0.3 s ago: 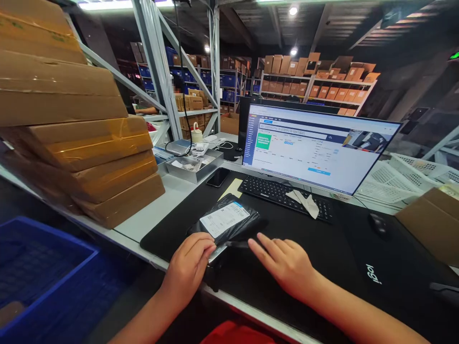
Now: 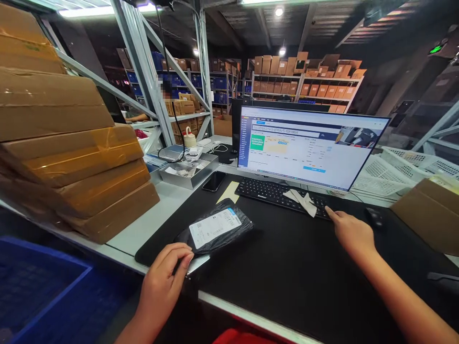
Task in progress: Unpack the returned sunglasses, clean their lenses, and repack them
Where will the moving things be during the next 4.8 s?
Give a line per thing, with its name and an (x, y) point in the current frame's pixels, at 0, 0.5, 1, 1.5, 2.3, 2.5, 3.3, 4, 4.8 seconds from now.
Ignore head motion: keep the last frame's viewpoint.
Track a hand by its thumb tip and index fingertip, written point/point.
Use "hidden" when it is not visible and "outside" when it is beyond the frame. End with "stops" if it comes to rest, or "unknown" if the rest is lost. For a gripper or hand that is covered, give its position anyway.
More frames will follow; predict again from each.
black plastic mailer bag with shipping label: (214, 232) (224, 233) (233, 230) (234, 225) (238, 233) (233, 235) (217, 245) (238, 243) (174, 211)
slim black utility knife: (327, 213) (342, 217) (347, 220) stops
gray and red box sleeve with sunglasses picture: hidden hidden hidden hidden (232, 227) (232, 227) hidden hidden (283, 208)
left hand: (190, 254)/(192, 256) (207, 252)/(207, 252) (212, 244)/(216, 245) (204, 223)/(200, 232) (202, 216)/(197, 226) (192, 212)/(187, 221) (177, 245)/(186, 255) (202, 232)/(194, 256) (141, 215)/(135, 228)
right hand: (343, 221)/(327, 208) (351, 229)/(346, 218) (265, 249)/(255, 239) (267, 226)/(263, 228) (237, 243)/(237, 244) (243, 262)/(242, 263) (215, 277)/(194, 277) (256, 263)/(249, 247) (285, 228)/(308, 192)

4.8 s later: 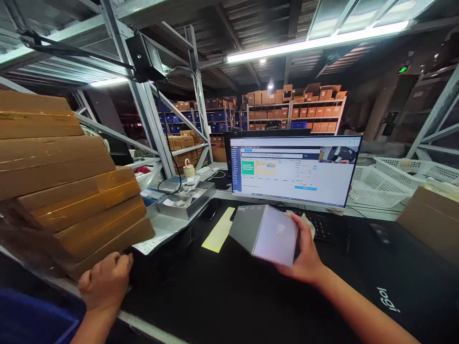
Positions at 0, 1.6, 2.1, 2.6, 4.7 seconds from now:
black plastic mailer bag with shipping label: (161, 247) (169, 235) stops
gray and red box sleeve with sunglasses picture: (264, 235) (254, 251) (266, 273) (232, 264) (206, 255)
left hand: (133, 253)/(126, 267) (224, 258)/(210, 221) unknown
right hand: (274, 256)/(291, 215) (267, 273)/(276, 245) (270, 305)/(299, 257) (274, 252)/(263, 235) (232, 214)/(235, 214)

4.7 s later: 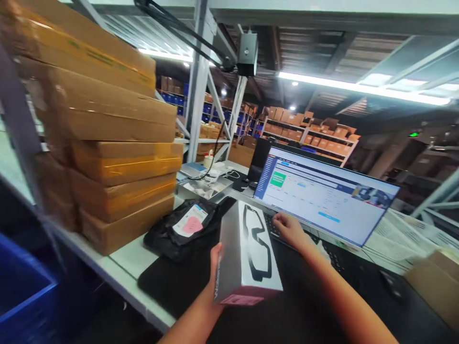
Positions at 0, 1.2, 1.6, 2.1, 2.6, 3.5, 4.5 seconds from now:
gray and red box sleeve with sunglasses picture: (247, 256) (298, 297) (297, 272) (277, 258) (300, 276) (300, 275) (298, 272)
left hand: (226, 241)/(236, 248) (278, 237)/(286, 263) (277, 280)/(272, 235) (262, 253)/(260, 240) (270, 250)/(268, 254) (276, 275)/(273, 259) (274, 278)/(273, 239)
right hand: (269, 220)/(269, 222) (328, 323)/(338, 269) (321, 303)/(329, 257) (350, 280)/(341, 273) (366, 308)/(357, 290) (338, 270)/(335, 287) (330, 278)/(338, 290)

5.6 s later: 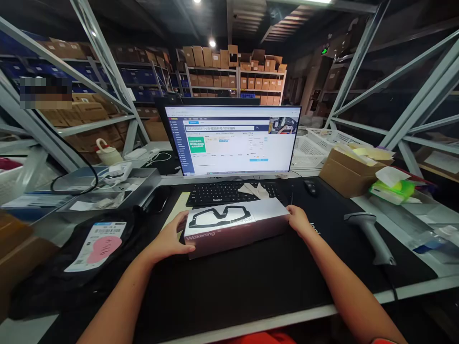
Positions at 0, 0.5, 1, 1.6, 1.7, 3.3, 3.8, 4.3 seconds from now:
gray and red box sleeve with sunglasses picture: (221, 227) (196, 233) (180, 236) (158, 241) (155, 243) hidden (130, 243) (122, 248)
white and red inner box tray: (270, 217) (262, 220) (261, 218) (253, 221) (253, 219) (257, 284) (254, 266) (254, 266)
small white product card: hidden hidden hidden hidden hidden (261, 221) (261, 221) (272, 200)
left hand: (197, 245)/(195, 212) (168, 254)/(165, 215) unknown
right hand: (284, 218)/(285, 216) (282, 220)/(283, 219) (283, 217)/(284, 219) (270, 236)/(252, 202) (269, 232)/(252, 198) (270, 299)/(257, 286) (288, 235)/(271, 227) (274, 203)/(270, 204)

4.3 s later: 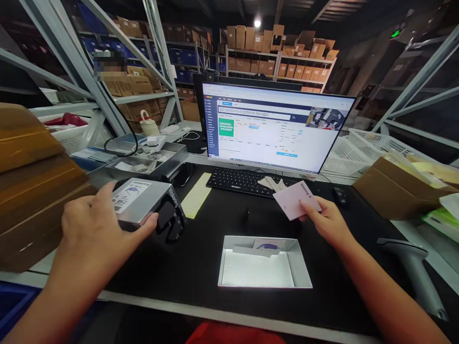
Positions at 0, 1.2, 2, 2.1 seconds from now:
gray and red box sleeve with sunglasses picture: (147, 210) (123, 203) stops
white and red inner box tray: (265, 263) (264, 265) (243, 199) (231, 200)
small white product card: (296, 200) (245, 270) hidden hidden
black sunglasses case: (271, 219) (273, 220) (292, 202) (276, 211)
left hand: (156, 209)/(110, 184) (220, 299)/(234, 255) (228, 220)/(222, 191) (244, 243)/(229, 193)
right hand: (299, 204)/(292, 203) (290, 237)/(283, 211) (317, 204)/(304, 210) (301, 210)/(287, 219)

